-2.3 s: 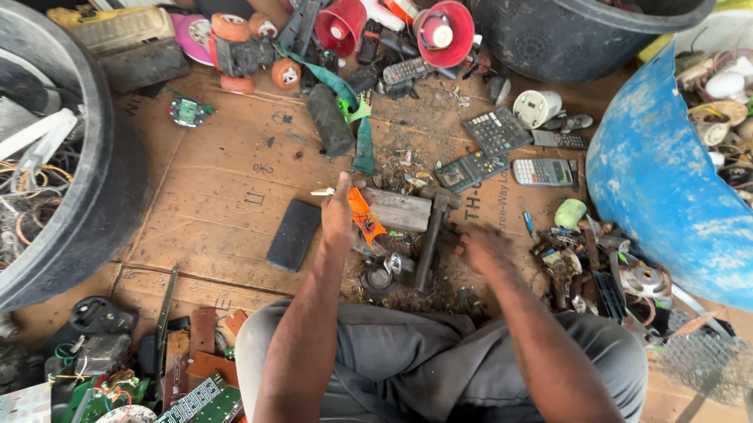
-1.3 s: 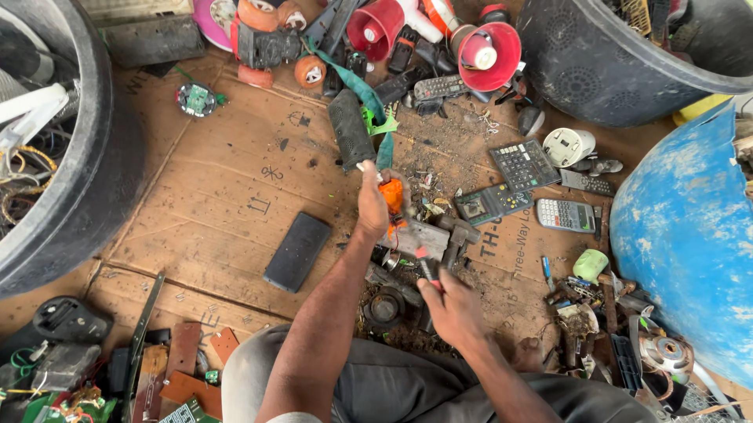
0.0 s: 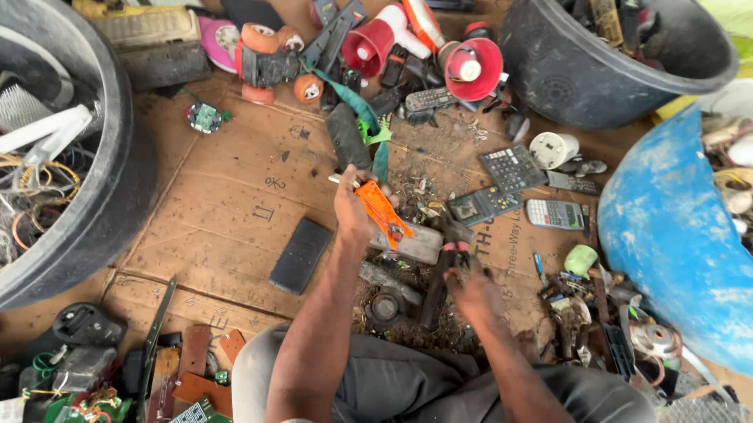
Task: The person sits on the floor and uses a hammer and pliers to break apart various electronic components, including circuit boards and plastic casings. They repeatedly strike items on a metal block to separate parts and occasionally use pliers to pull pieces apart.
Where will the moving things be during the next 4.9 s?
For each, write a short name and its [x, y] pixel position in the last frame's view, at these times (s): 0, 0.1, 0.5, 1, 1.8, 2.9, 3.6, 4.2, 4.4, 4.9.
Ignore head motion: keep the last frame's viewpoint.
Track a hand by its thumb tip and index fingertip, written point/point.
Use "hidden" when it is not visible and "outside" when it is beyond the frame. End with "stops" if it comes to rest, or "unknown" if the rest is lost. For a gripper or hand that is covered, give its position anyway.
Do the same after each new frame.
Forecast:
orange plastic casing: [382, 213] [390, 223] [430, 252] [376, 252] [354, 241] [447, 314] [608, 119] [658, 50] stops
flat white plastic piece: [338, 179] [350, 181] [420, 272] [353, 238] [314, 210] [415, 264] [599, 72] hidden hidden hidden
red-handled pliers: [454, 244] [452, 247] [486, 276] [486, 276] [467, 267] stops
long grey plastic piece: [389, 282] [389, 282] [389, 282] [389, 282] [389, 282] [389, 282] [389, 282] [388, 279] [424, 247] [401, 296]
left hand: [350, 168]/[371, 182] [360, 174]/[375, 187] [455, 268]/[458, 267] [384, 221]/[386, 238] [330, 198]/[347, 212] [430, 271]/[435, 268] [365, 223]/[366, 223] [362, 209]/[366, 210] [383, 215]/[381, 213] [395, 236]/[388, 235]
right hand: [445, 272]/[467, 258] [435, 272]/[452, 254] [443, 277]/[435, 271] [409, 304]/[409, 310] [477, 275]/[468, 281] [447, 305]/[441, 301] [629, 86]/[625, 69] [411, 296]/[410, 283] [410, 282]/[414, 268] [390, 315]/[399, 313]

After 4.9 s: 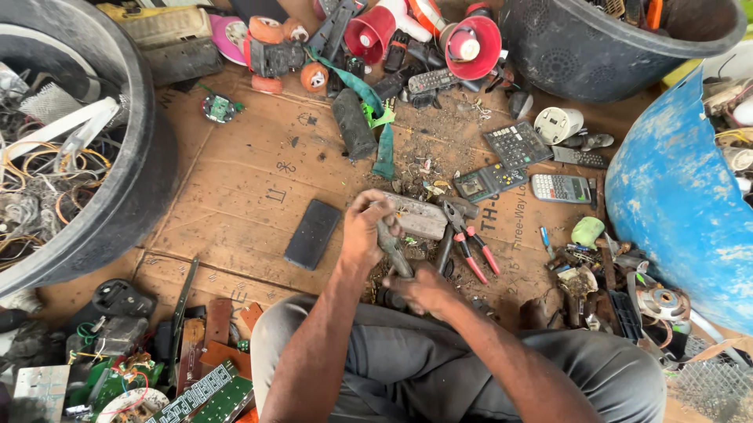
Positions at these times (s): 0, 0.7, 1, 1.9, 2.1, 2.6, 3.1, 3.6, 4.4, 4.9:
dark desk calculator: [518, 146] [518, 146] [518, 146] [518, 146] [518, 146] [509, 124] [419, 187] [489, 193] [479, 191] [431, 227]
left hand: [389, 201]/[383, 201] [370, 203]/[362, 208] [364, 193]/[364, 190] [386, 194]/[384, 193] [395, 204]/[392, 199] [404, 208]/[398, 205] [397, 196]/[399, 194] [430, 227]/[433, 239] [425, 228]/[419, 226] [413, 228]/[404, 221]
right hand: [389, 281]/[399, 281] [409, 263]/[416, 250] [409, 270]/[411, 272] [493, 181]/[499, 169] [513, 168]/[528, 157] [520, 133]/[530, 129] [453, 208]/[448, 205] [482, 213]/[492, 233] [474, 218]/[492, 228] [454, 230]/[486, 198]

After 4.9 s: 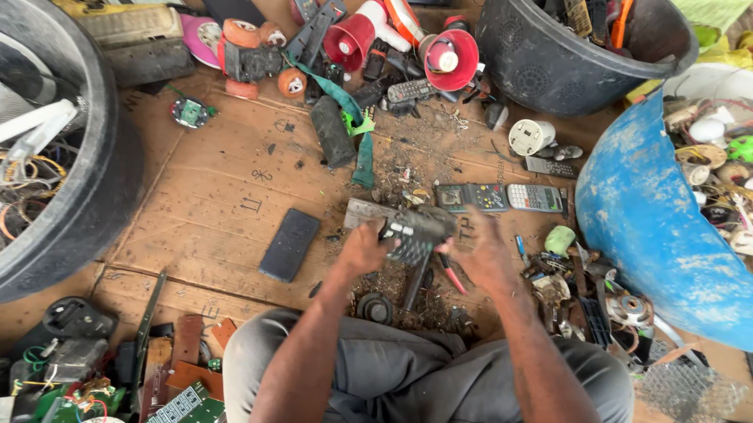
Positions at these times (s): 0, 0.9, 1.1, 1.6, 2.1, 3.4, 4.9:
dark desk calculator: [413, 236] [538, 175] [459, 197] [460, 185] [399, 231] [452, 205] [400, 250]
left hand: [395, 238]/[386, 230] [374, 207]/[368, 198] [378, 211]/[375, 201] [388, 215]/[384, 211] [385, 214]/[380, 210] [377, 215]/[374, 215] [383, 234]/[403, 214]
right hand: [438, 242]/[469, 208] [497, 195]/[497, 209] [456, 221]/[471, 235] [451, 227]/[468, 247] [446, 249]/[458, 219] [451, 241]/[446, 232] [430, 255]/[410, 256]

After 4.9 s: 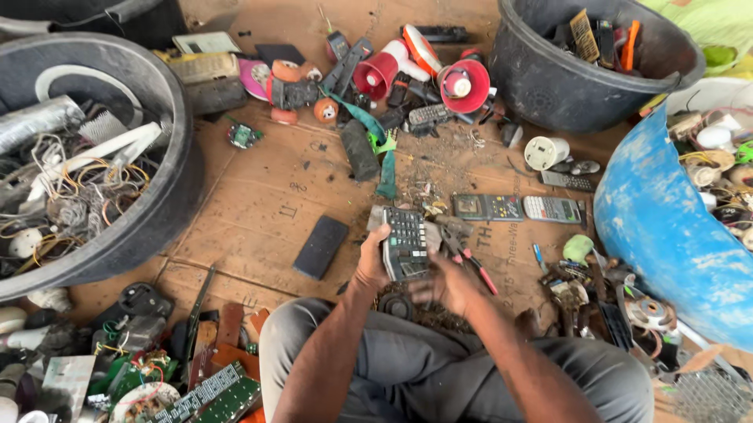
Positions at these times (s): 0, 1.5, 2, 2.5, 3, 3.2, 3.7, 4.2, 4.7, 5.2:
dark desk calculator: [405, 244] [529, 204] [455, 215] [405, 229] [409, 235] [411, 241] [411, 248] [392, 235] [404, 253] [407, 256]
green calculator circuit board: hidden hidden hidden hidden hidden hidden hidden [393, 227] [409, 245] [410, 252]
left hand: [388, 227]/[407, 215] [388, 226]/[387, 222] [393, 227]/[390, 222] [394, 213]/[382, 209] [409, 227]/[396, 211] [418, 232]/[407, 214] [418, 247]/[408, 219] [371, 208]/[397, 205] [400, 232]/[404, 232] [399, 237]/[398, 238]
right hand: [433, 252]/[417, 256] [507, 224]/[520, 221] [454, 236]/[470, 243] [406, 266]/[421, 259] [427, 260]/[423, 230] [422, 259]/[417, 240] [437, 264]/[428, 257] [453, 239]/[458, 220] [406, 270]/[422, 225] [404, 272]/[421, 239]

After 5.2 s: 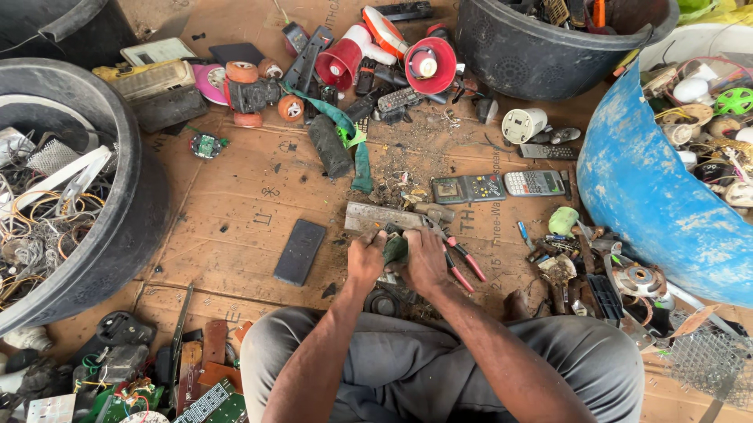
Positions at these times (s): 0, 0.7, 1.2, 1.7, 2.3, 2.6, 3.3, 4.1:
dark desk calculator: [393, 253] [363, 225] [367, 233] [369, 219] [422, 249] [438, 238] [499, 147] [582, 22]
black calculator back cover: hidden [389, 274] [389, 274] [389, 274] [389, 274] [389, 274] [401, 259] hidden
green calculator circuit board: [395, 248] [436, 235] [445, 225] [181, 372] hidden hidden hidden hidden
left hand: [383, 233]/[382, 234] [333, 215]/[340, 216] [331, 219]/[334, 221] [323, 212]/[332, 212] [371, 228]/[376, 226] [310, 214]/[313, 209] [382, 250]/[377, 247] [341, 201]/[342, 201]
right hand: [391, 269]/[405, 234] [428, 235]/[431, 232] [453, 220]/[450, 213] [314, 348]/[305, 325] [420, 248]/[427, 240] [445, 207]/[448, 209] [422, 252]/[432, 245] [440, 169]/[434, 159]

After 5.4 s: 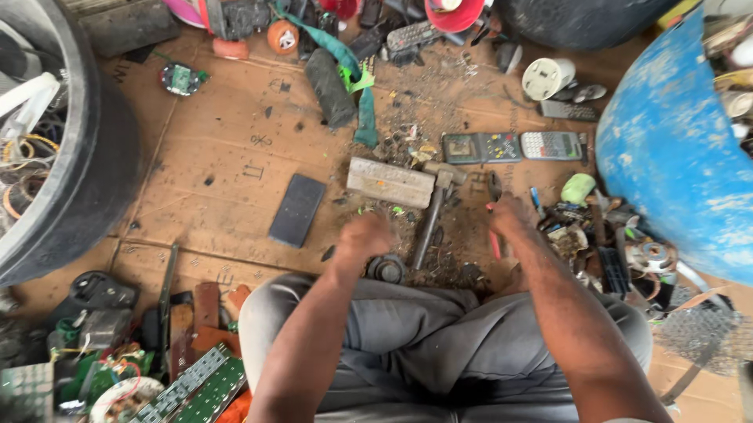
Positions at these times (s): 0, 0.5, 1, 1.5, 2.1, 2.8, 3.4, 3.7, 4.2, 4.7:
metal hammer: [432, 214] [432, 214] [432, 214] [434, 220] [451, 209] [412, 183] [416, 181] [419, 183] [429, 168] [423, 192]
round black speaker: [386, 269] [402, 226] [422, 204] [405, 195] [392, 177] [382, 182] [383, 180] [385, 179] [395, 166] [391, 173]
left hand: [389, 231]/[384, 225] [402, 227]/[399, 218] [402, 208]/[401, 200] [386, 197]/[389, 196] [375, 186]/[379, 184] [370, 184]/[374, 187] [371, 188]/[374, 190] [380, 179]/[378, 183] [397, 188]/[391, 167] [390, 190]/[381, 159]
right hand: [479, 214]/[499, 201] [440, 232]/[439, 217] [436, 210]/[432, 204] [434, 208]/[444, 201] [443, 211]/[446, 218] [418, 207]/[428, 188] [418, 209]/[430, 192] [418, 211]/[429, 198] [424, 197]/[438, 182] [423, 221]/[437, 203]

